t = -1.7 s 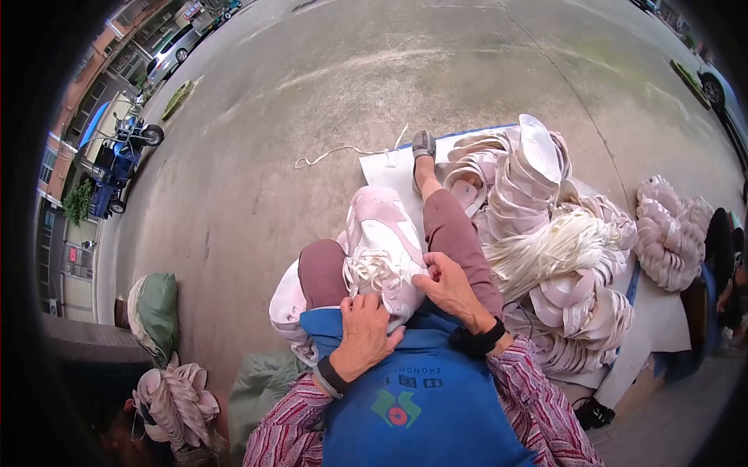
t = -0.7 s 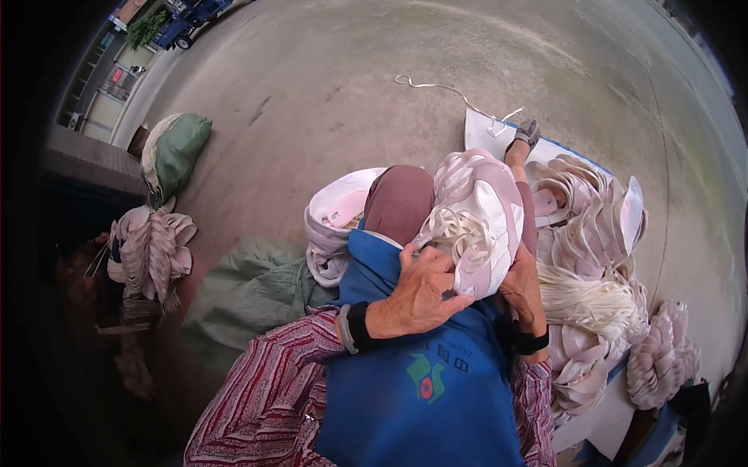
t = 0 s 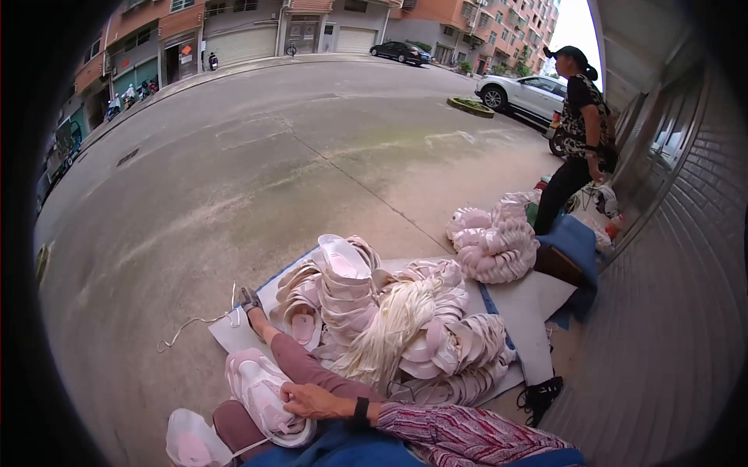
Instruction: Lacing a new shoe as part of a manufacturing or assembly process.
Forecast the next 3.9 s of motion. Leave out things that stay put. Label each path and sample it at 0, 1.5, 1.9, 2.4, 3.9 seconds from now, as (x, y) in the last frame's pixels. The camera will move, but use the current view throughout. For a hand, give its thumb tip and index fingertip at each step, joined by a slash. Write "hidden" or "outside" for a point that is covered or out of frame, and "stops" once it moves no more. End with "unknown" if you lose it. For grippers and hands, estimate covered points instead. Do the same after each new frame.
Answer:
laced pink and white shoe upper: (196, 441) (224, 457) stops
left hand: (172, 439)/(178, 427) (193, 444)/(192, 441) (237, 418)/(234, 417) (251, 412)/(242, 409) (242, 374)/(212, 364)
right hand: (287, 404)/(288, 396) (280, 407)/(281, 394) (277, 406)/(278, 396) (293, 408)/(288, 394) (271, 373)/(271, 370)

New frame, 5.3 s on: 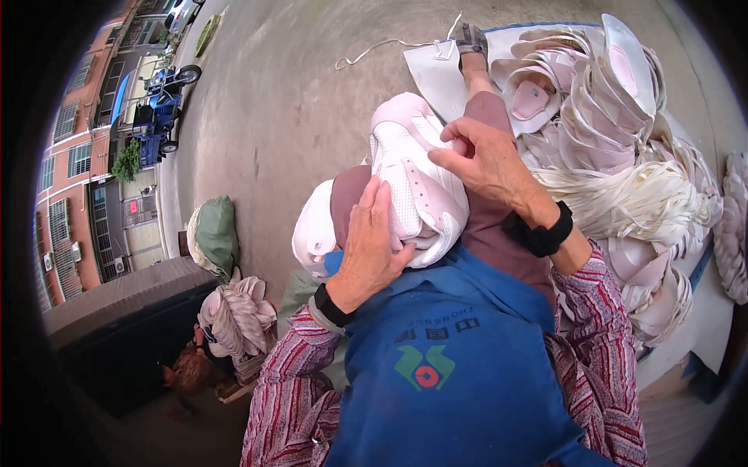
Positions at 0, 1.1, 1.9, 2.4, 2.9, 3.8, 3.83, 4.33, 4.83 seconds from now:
left hand: (409, 244)/(392, 187) (432, 258)/(434, 217) (386, 245)/(372, 205) (386, 247)/(377, 205) unknown
right hand: (436, 160)/(450, 147) (456, 227)/(454, 181) (674, 246)/(671, 240) (664, 212)/(676, 214) (685, 191)/(685, 204) (714, 204)/(711, 204) (715, 208)/(711, 207) (727, 239)/(723, 232) unknown

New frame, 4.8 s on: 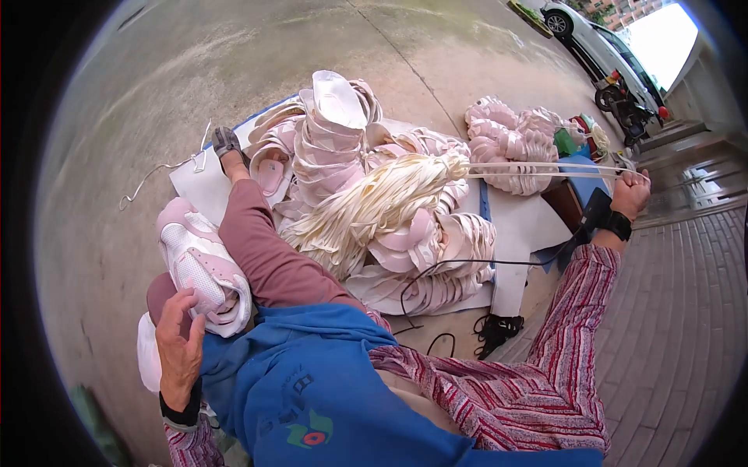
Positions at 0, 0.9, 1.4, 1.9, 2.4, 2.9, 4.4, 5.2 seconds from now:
flat white shoelace: (549, 169) (289, 282) (126, 343) (127, 339) (157, 362) (221, 369) (234, 364) (244, 344)
bundle of white shoelaces: (380, 203) (354, 204) (365, 205) (331, 208) stops
left hand: (198, 321)/(192, 299) (227, 287)/(262, 293) unknown
right hand: (638, 171)/(640, 165) (304, 264)/(296, 243) (399, 167)/(406, 155) (285, 227)/(284, 225) (195, 305)/(168, 319) (239, 242)/(233, 252) (232, 282)/(233, 252) (235, 279)/(228, 258)

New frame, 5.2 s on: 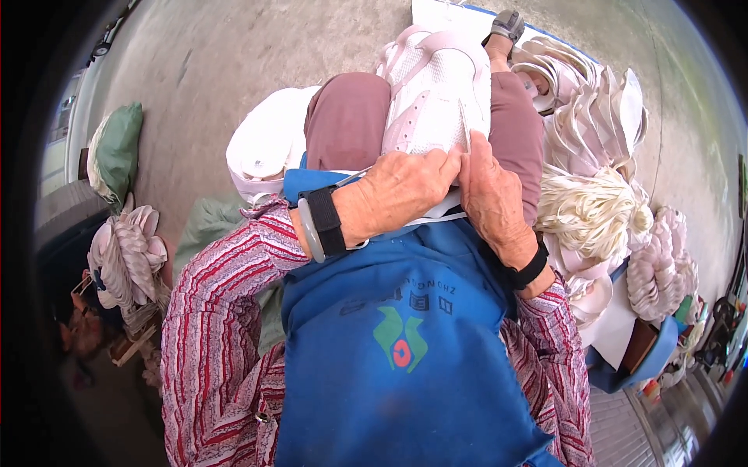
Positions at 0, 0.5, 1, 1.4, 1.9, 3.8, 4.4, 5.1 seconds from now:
pink and white shoe upper with open eyelets: (439, 119) (433, 126) (434, 124) (437, 122) (438, 123) (438, 129) (438, 130) (431, 135)
flat white shoelace: (409, 224) (376, 229) (364, 229) (365, 230) (363, 231) (352, 228) (351, 229) (345, 234)
left hand: (436, 181)/(454, 153) (373, 105)/(379, 109) (426, 100)/(414, 104) (434, 102)/(418, 101) (438, 108)/(421, 104) (436, 98)/(434, 90) (433, 100)/(429, 91) (416, 113)/(398, 111)
right hand: (462, 161)/(474, 136) (493, 133)/(484, 120) (473, 108)/(474, 103) (474, 108)/(475, 107) (470, 106)/(474, 107) (461, 101)/(463, 99) (461, 106)/(462, 99) (452, 101)/(453, 100)

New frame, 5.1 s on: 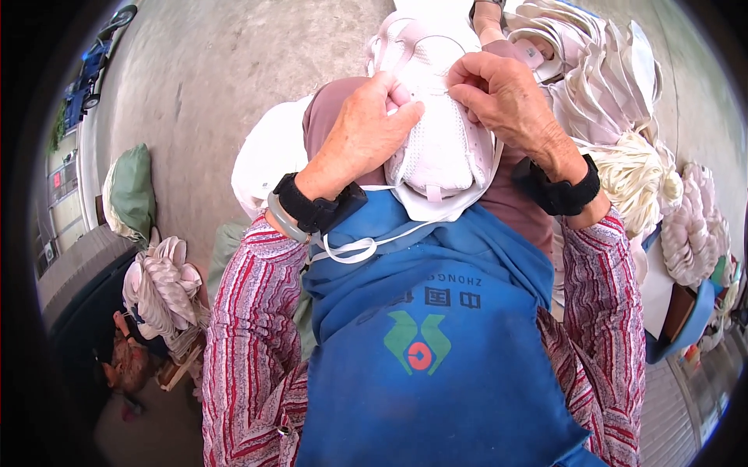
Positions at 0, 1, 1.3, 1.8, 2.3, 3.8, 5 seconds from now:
pink and white shoe upper with open eyelets: (439, 128) (478, 94) (484, 101) (456, 117) (454, 125) (465, 113) (447, 112)
flat white shoelace: (368, 245) (432, 202) (429, 205) (379, 240) (375, 244) (381, 231) (260, 252)
left hand: (419, 107)/(401, 108) (454, 97)/(436, 85) (451, 91)/(435, 86) (424, 96)/(412, 99) (427, 94)/(419, 87) (419, 82)/(411, 95) (119, 321)/(144, 334)
right hand: (455, 88)/(456, 86) (482, 72)/(481, 74) (474, 81)/(467, 79) (472, 96)/(473, 90) (462, 101)/(467, 87) (475, 129)/(477, 95) (464, 160)/(472, 126)

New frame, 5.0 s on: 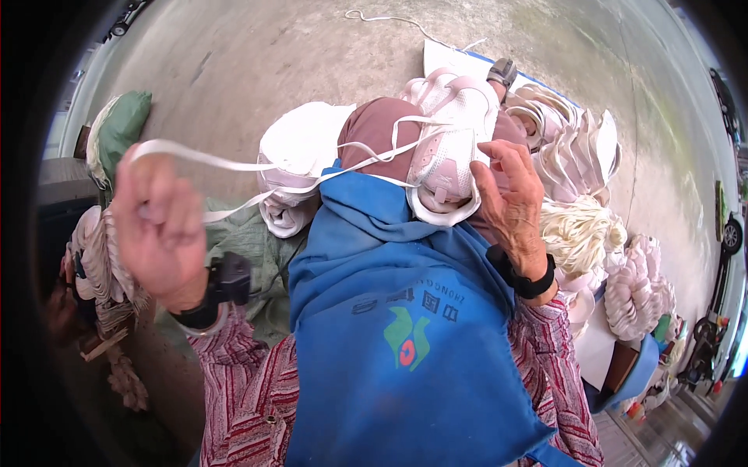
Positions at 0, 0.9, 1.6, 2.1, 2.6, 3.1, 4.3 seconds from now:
flat white shoelace: (321, 175) (403, 128) (514, 111) (452, 126) stops
left hand: (127, 173)/(143, 206) (426, 127)/(438, 133) (64, 216)/(69, 218) (304, 93)/(315, 83) (432, 120)/(419, 123) (429, 117)/(414, 121) (430, 118)/(424, 118)
right hand: (474, 172)/(486, 149) (461, 180)/(467, 167) (723, 287)/(722, 284) (501, 145)/(498, 134) (491, 136)/(492, 131) (493, 141)/(493, 129) (485, 138)/(487, 141)

